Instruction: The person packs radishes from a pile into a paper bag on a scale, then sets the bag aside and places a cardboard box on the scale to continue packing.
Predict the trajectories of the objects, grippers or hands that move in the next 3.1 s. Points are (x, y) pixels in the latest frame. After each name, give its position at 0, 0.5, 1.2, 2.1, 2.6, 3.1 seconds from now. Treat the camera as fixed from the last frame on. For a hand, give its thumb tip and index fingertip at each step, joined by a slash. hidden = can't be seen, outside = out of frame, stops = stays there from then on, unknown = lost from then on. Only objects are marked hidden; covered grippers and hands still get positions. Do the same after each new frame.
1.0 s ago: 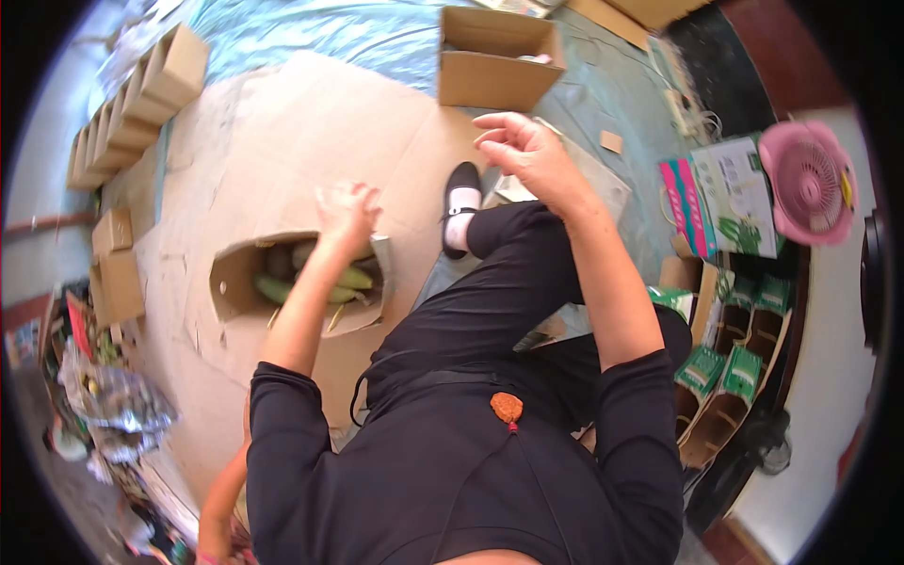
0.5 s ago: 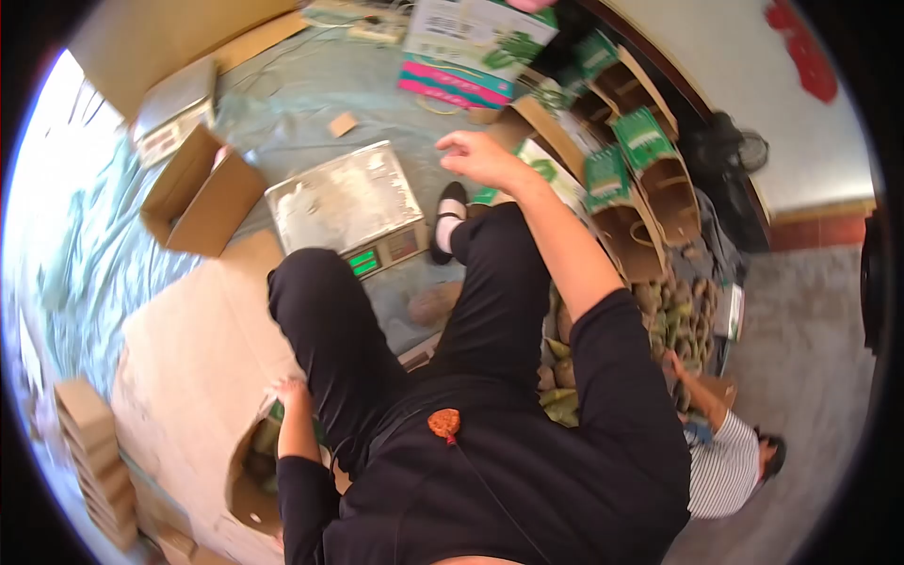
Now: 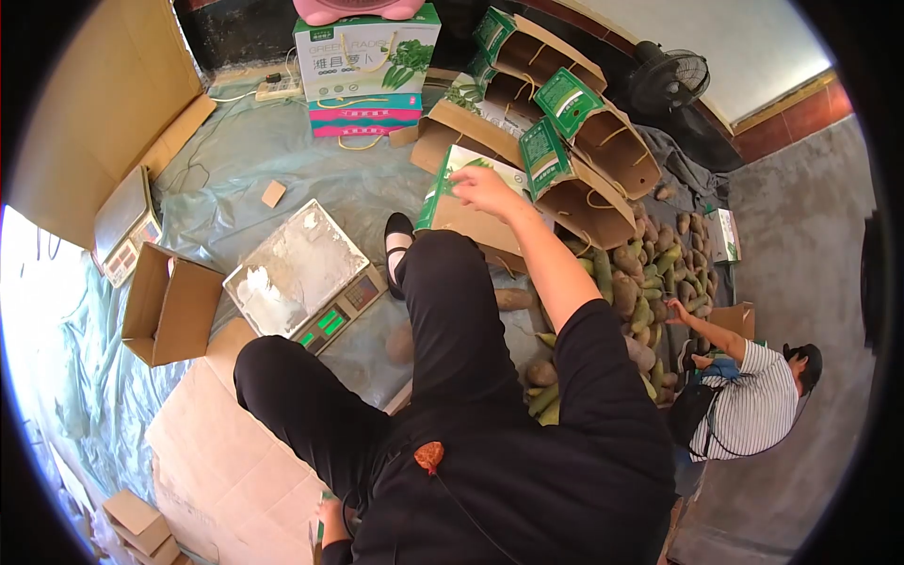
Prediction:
green printed paper bag with yellow handles: (599, 131) (599, 131) (605, 127) (442, 84) (262, 211) (248, 256)
left hand: (333, 501)/(329, 496) (241, 426)/(239, 420) (290, 313)/(286, 297) (264, 308)/(253, 277) (198, 305)/(185, 290) (171, 323)/(166, 318)
right hand: (454, 190)/(450, 180) (553, 143)/(559, 136) (563, 115)/(572, 113) (505, 41)/(494, 26) (248, 174)/(227, 170) (268, 316)/(242, 289)

